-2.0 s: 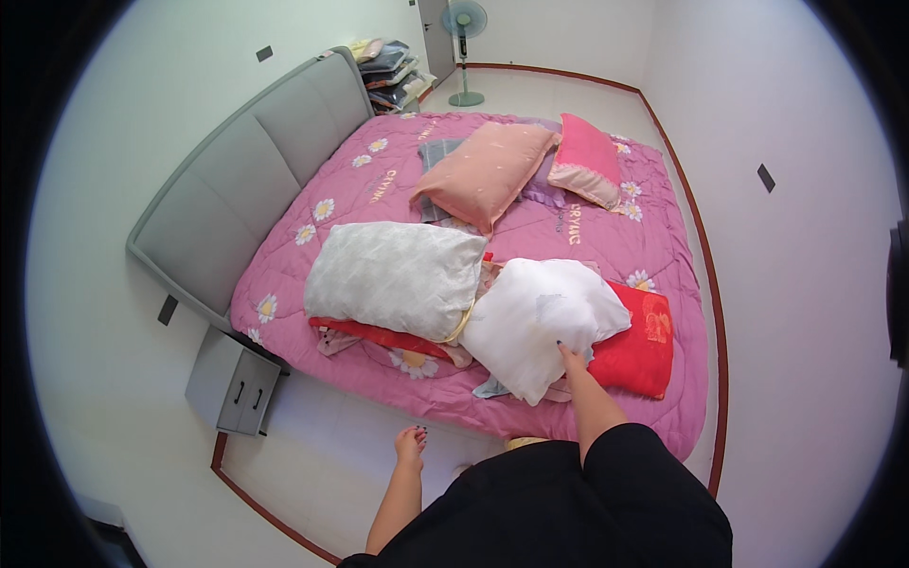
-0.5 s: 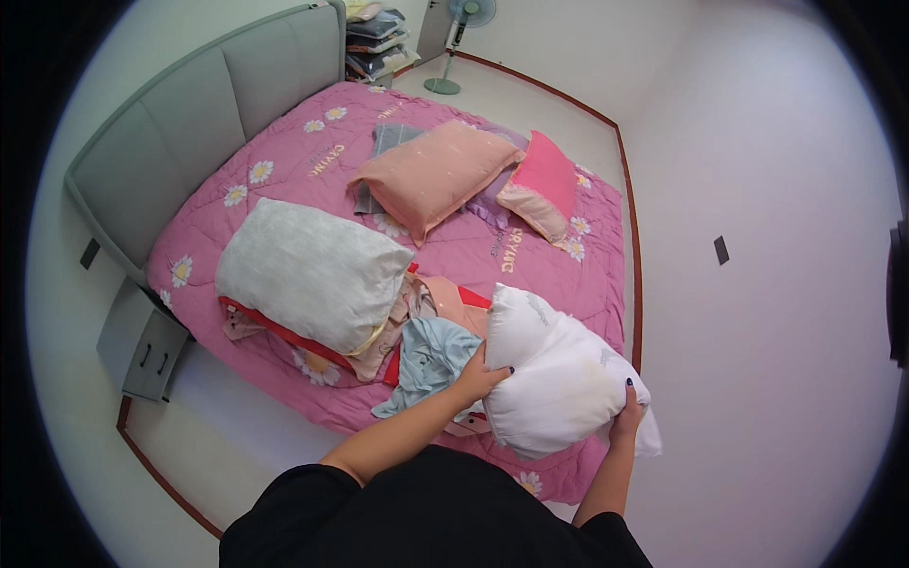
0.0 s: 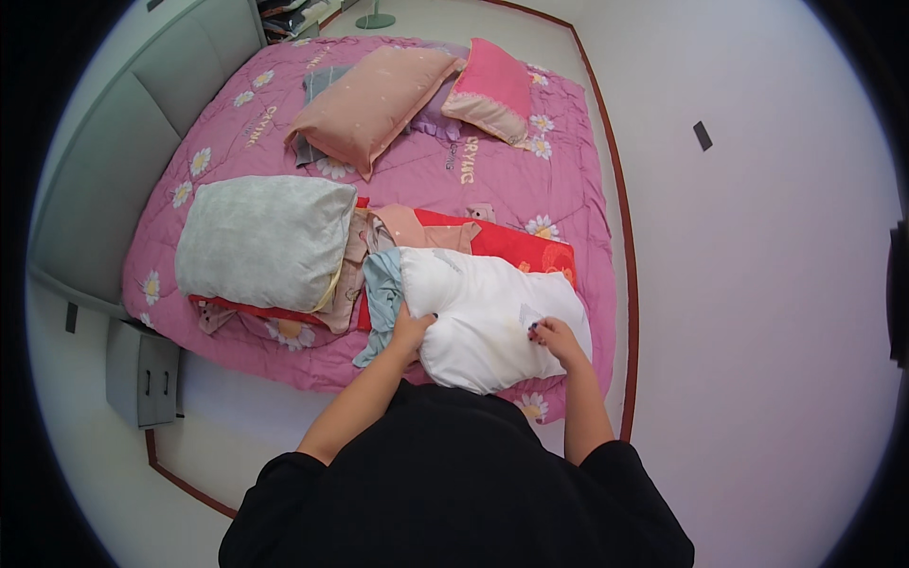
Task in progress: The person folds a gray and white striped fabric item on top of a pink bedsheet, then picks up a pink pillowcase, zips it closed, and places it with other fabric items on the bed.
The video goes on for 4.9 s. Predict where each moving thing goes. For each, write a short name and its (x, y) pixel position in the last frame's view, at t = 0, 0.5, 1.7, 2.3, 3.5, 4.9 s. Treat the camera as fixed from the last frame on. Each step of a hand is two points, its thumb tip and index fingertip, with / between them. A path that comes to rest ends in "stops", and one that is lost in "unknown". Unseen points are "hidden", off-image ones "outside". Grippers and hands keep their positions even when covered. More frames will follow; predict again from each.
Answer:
white pillow: (486, 319) (489, 321) (513, 329) (500, 316) (485, 316) (492, 314)
light blue pillowcase: (381, 298) (381, 298) (410, 297) (401, 291) (399, 296) (391, 304)
left hand: (433, 319)/(424, 299) (441, 323)/(426, 293) (425, 311)/(424, 310) (368, 274)/(363, 272) (445, 296)/(429, 302) (436, 299)/(434, 295)
right hand: (536, 327)/(531, 331) (468, 244)/(471, 236) (529, 271)/(516, 283) (478, 306)/(458, 279) (441, 288)/(433, 276) (440, 296)/(449, 279)

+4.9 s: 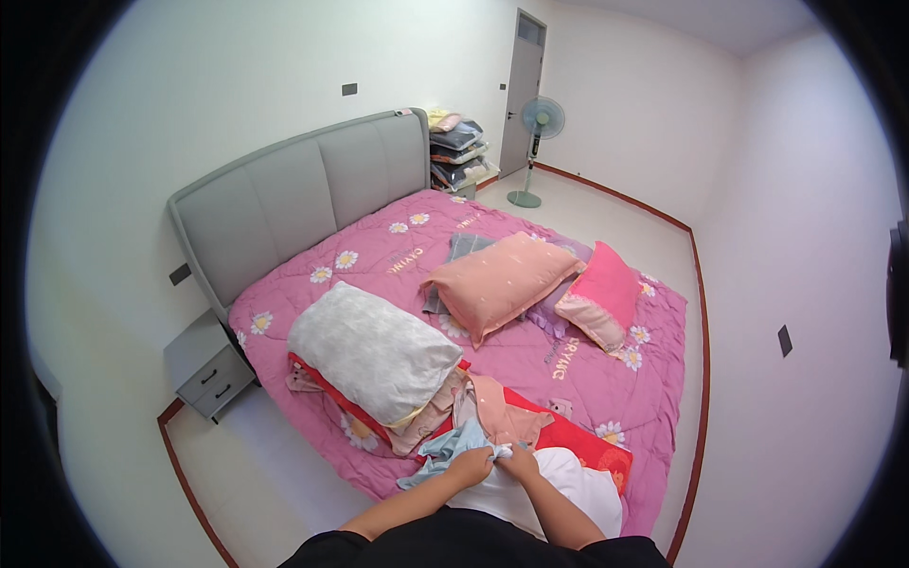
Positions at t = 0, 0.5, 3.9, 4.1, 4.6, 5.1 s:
white pillow: (533, 490) (537, 496) (517, 497) (515, 496) (518, 500) (541, 504)
right hand: (494, 460)/(508, 451) (496, 457)/(506, 454) (500, 460)/(515, 452) (495, 459)/(511, 450) (501, 462)/(515, 456) (493, 473)/(503, 469)

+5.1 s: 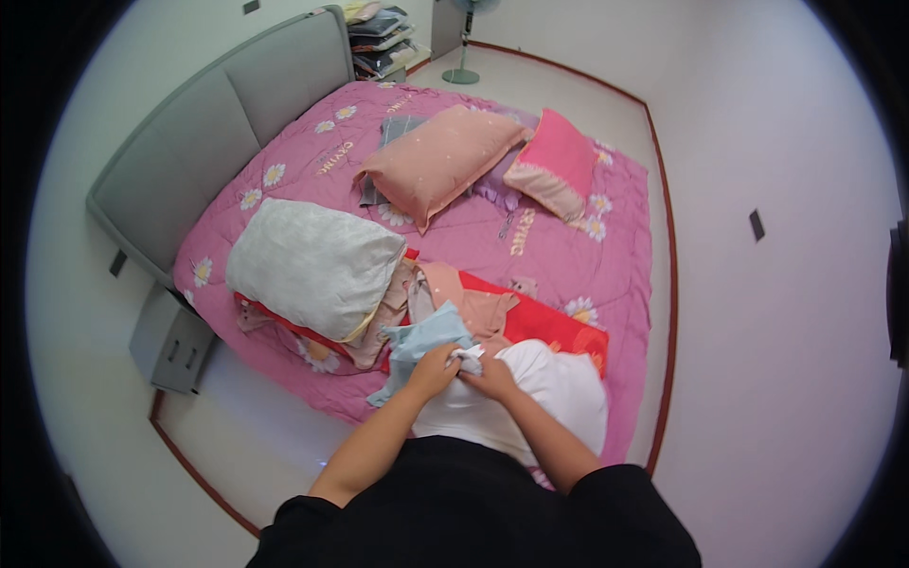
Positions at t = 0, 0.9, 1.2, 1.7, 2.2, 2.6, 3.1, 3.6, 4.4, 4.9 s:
white pillow: (518, 402) (521, 394) (517, 392) (514, 395) (508, 389) (520, 389) (519, 393) (523, 398) (511, 406) (480, 383)
light blue pillowcase: (423, 342) (435, 335) (428, 340) (409, 332) (437, 312) (445, 300) (432, 333) (433, 329) (428, 329) (421, 269)
left hand: (457, 361)/(461, 348) (431, 367)/(436, 357) (399, 346)/(404, 335) (429, 343)/(422, 347) (415, 367)/(407, 364) (395, 385)/(396, 372) (366, 391)/(366, 377) (435, 373)/(431, 348) (434, 383)/(430, 380) (415, 312)/(413, 312)
right hand: (460, 375)/(471, 367) (454, 397)/(458, 386) (453, 387)/(461, 374) (443, 376)/(468, 333) (487, 313)/(493, 312) (502, 317)/(511, 311) (478, 336)/(490, 325) (449, 352)/(464, 337) (472, 370)/(469, 346) (442, 336)/(443, 324)

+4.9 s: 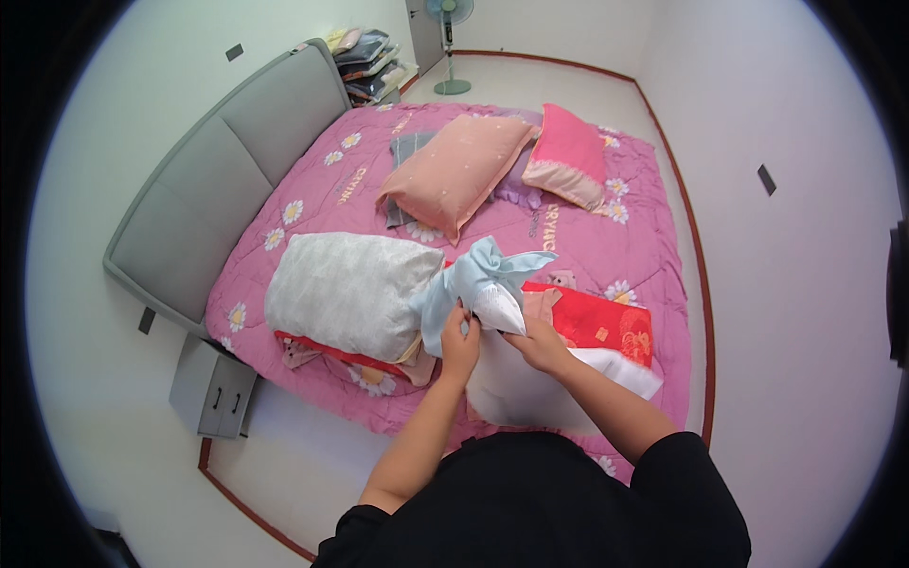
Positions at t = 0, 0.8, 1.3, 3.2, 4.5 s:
white pillow: (547, 376) (473, 416) (474, 406) (476, 389) (463, 407)
light blue pillowcase: (473, 277) (504, 326) (502, 315) (499, 310) (476, 325)
left hand: (473, 319)/(471, 319) (450, 370)/(451, 371) (434, 363)/(432, 366) (489, 359)/(478, 353) (431, 379)/(425, 370)
right hand: (505, 338)/(502, 326) (439, 398)/(450, 414) (467, 370)/(477, 359) (506, 341)/(514, 330) (468, 360)/(469, 350)

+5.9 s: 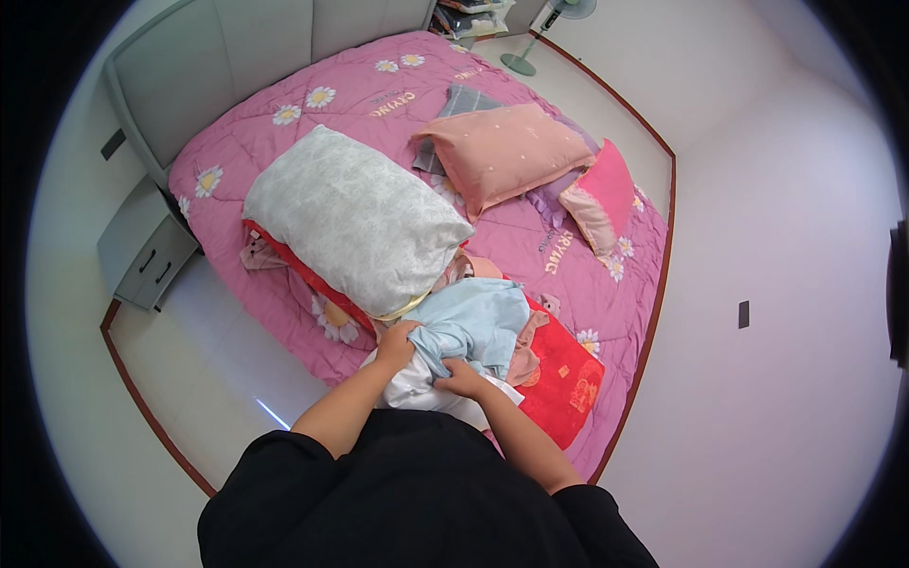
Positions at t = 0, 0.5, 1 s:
left hand: (413, 336)/(420, 325) (406, 354)/(404, 348) (419, 358)/(423, 351)

